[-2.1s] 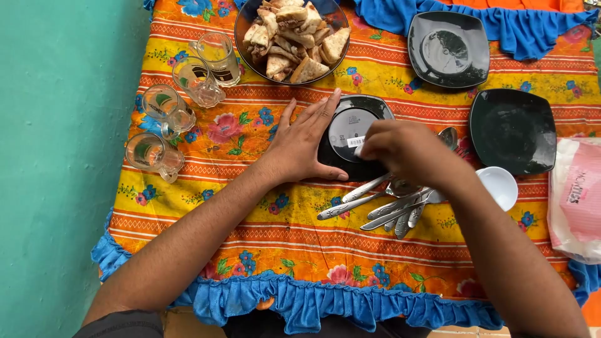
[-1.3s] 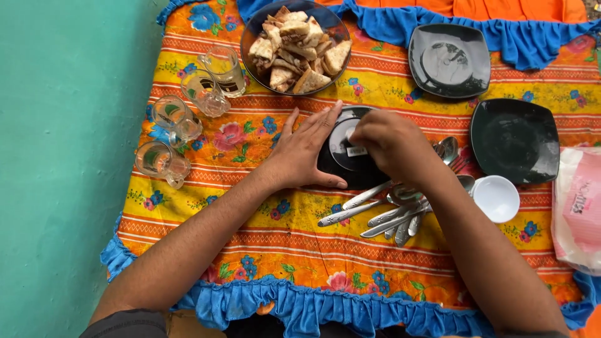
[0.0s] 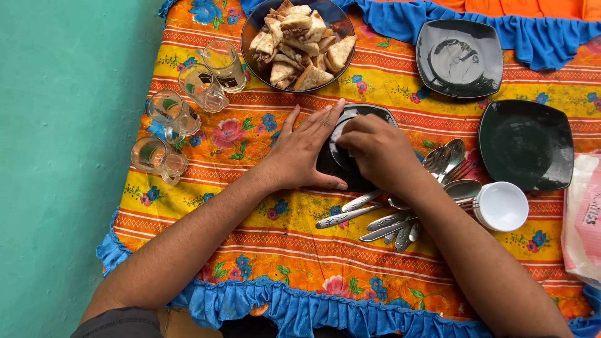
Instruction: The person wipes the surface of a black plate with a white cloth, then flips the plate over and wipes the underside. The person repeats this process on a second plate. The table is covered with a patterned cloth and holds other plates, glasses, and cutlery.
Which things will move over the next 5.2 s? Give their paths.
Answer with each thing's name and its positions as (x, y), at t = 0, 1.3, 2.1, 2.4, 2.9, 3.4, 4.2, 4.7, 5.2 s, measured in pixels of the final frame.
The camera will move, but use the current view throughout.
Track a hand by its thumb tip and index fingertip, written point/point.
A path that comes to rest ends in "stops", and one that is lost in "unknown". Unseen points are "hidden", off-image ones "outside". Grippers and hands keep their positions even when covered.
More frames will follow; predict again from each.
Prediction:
small wadded white cloth: (336, 137) (328, 150) (371, 136) (355, 163) (364, 120) (342, 160) (373, 132) (353, 164) (393, 121)
left hand: (350, 190)/(342, 103) (346, 191)/(342, 102) (351, 190)/(345, 103) (352, 189)/(346, 101) (355, 193)/(346, 100) (352, 192)/(343, 98) (354, 192)/(345, 99) (355, 192)/(348, 100) (349, 199)/(354, 104)
right hand: (349, 145)/(341, 149) (342, 156)/(334, 161) (381, 143)/(379, 148) (368, 169)/(361, 174) (368, 126)/(363, 126) (356, 167)/(352, 173) (384, 141)/(377, 144) (360, 170)/(352, 170) (397, 126)/(391, 120)

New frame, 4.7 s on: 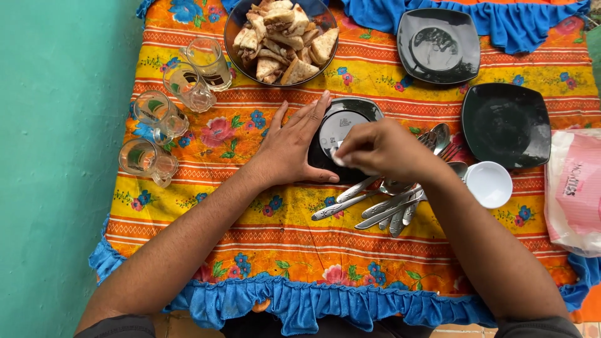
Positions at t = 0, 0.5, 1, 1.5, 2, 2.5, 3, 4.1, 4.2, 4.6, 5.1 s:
black square plate: (346, 140) (346, 140) (347, 137) (344, 137) (341, 133) (339, 129) (334, 128) (338, 131) (340, 134) (339, 130) (339, 128)
small wadded white cloth: (337, 156) (374, 111) (377, 128) (365, 104) (370, 124) (364, 110) (364, 140) (381, 110) (378, 109) (371, 139) (373, 105)
left hand: (342, 184)/(328, 94) (337, 191)/(335, 97) (342, 185)/(332, 96) (342, 198)/(354, 106) (351, 186)/(340, 100) (343, 189)/(348, 101) (348, 176)/(340, 96) (349, 186)/(343, 96) (341, 191)/(350, 102) (348, 180)/(346, 96) (335, 192)/(345, 97)
right hand: (345, 162)/(337, 162) (378, 116)/(372, 111) (383, 136)/(378, 135) (370, 112)/(362, 108) (379, 135)/(372, 133) (370, 119)/(363, 116) (371, 147)/(362, 147) (387, 117)/(379, 118) (381, 111)/(377, 109) (378, 147)/(375, 148) (378, 113)/(372, 108)

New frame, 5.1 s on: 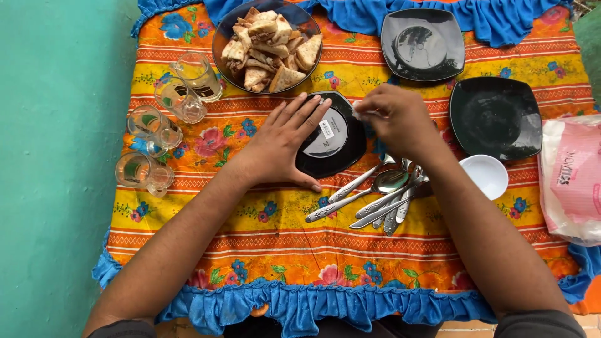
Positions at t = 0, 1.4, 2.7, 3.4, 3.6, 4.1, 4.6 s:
small wadded white cloth: (358, 110) (355, 129) (344, 158) (351, 133) (348, 140) (359, 114) (353, 132)
left hand: (325, 198)/(329, 103) (331, 194)/(327, 99) (340, 184)/(329, 97) (329, 189)/(324, 99) (335, 186)/(322, 97) (326, 195)/(334, 99) (341, 182)/(329, 101)
right hand: (363, 118)/(357, 113) (362, 140)/(358, 140) (354, 164)/(347, 166) (356, 143)/(354, 145) (354, 149)/(349, 150) (364, 121)/(358, 116) (361, 140)/(355, 140)

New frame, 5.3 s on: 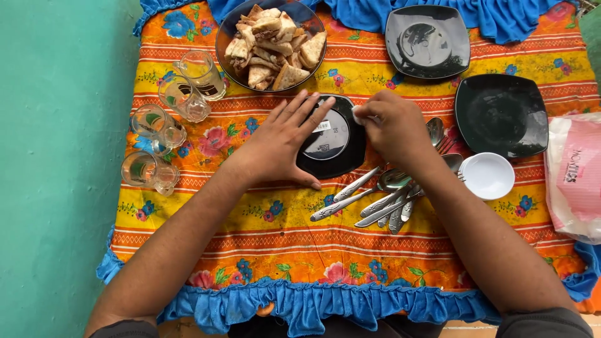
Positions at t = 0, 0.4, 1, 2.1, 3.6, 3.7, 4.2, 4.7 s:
small wadded white cloth: (358, 114) (353, 129) (358, 117) (361, 114) (350, 134) (346, 139) (362, 105) (349, 137)
left hand: (323, 197)/(331, 102) (336, 180)/(327, 99) (324, 193)/(333, 100) (329, 188)/(330, 100) (340, 175)/(321, 92) (342, 174)/(319, 92) (325, 186)/(326, 96) (336, 176)/(318, 92)
right hand: (363, 120)/(357, 117) (360, 137)/(356, 140) (368, 129)/(362, 131) (366, 124)/(361, 121) (356, 142)/(353, 142) (355, 147)/(348, 149) (367, 113)/(359, 111) (357, 147)/(355, 148)

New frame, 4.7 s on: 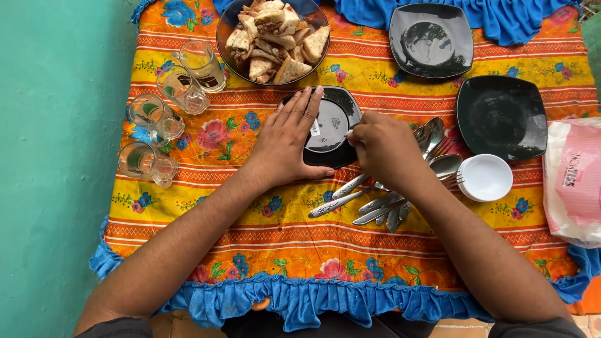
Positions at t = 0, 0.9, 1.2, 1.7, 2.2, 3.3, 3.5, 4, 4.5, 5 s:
small wadded white cloth: (350, 135) (358, 120) (351, 145) (357, 113) (359, 123) (343, 140) (355, 121) (352, 134) stops
left hand: (336, 175)/(321, 89) (332, 178)/(328, 92) (334, 173)/(325, 88) (318, 195)/(331, 100) (341, 176)/(324, 88) (341, 167)/(314, 85) (334, 181)/(325, 88) (336, 177)/(326, 94) (341, 188)/(331, 98) (338, 171)/(330, 97)
right hand: (358, 145)/(356, 146) (363, 129)/(359, 125) (358, 155)/(354, 157) (362, 121)/(356, 115) (364, 133)/(359, 132) (349, 148)/(345, 150) (360, 131)/(355, 127) (358, 143)/(355, 145) (366, 140)/(357, 138) (362, 146)/(359, 147)

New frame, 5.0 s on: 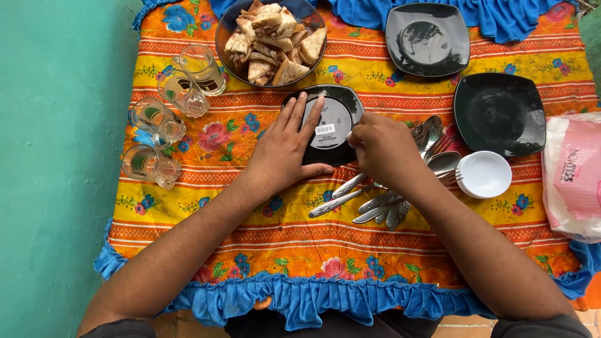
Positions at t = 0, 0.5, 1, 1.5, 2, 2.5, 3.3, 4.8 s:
black square plate: (323, 127) (325, 127) (325, 127) (322, 119) (323, 87) (338, 127) (354, 137) (344, 132)
small wadded white cloth: (350, 137) (361, 126) (370, 127) (382, 112) (397, 79) (372, 100) (363, 107) (360, 97)
left hand: (334, 172)/(323, 99) (335, 175)/(322, 97) (333, 173)/(325, 123) (337, 158)/(322, 139) (308, 59)/(305, 87) (301, 115)/(309, 117) (344, 178)/(320, 86) (338, 187)/(320, 87)
right hand: (357, 147)/(354, 148) (367, 137)/(365, 135) (381, 138)/(375, 134) (390, 120)/(380, 114) (396, 87)/(397, 76) (371, 107)/(368, 93) (369, 113)/(366, 109) (365, 105)/(363, 99)

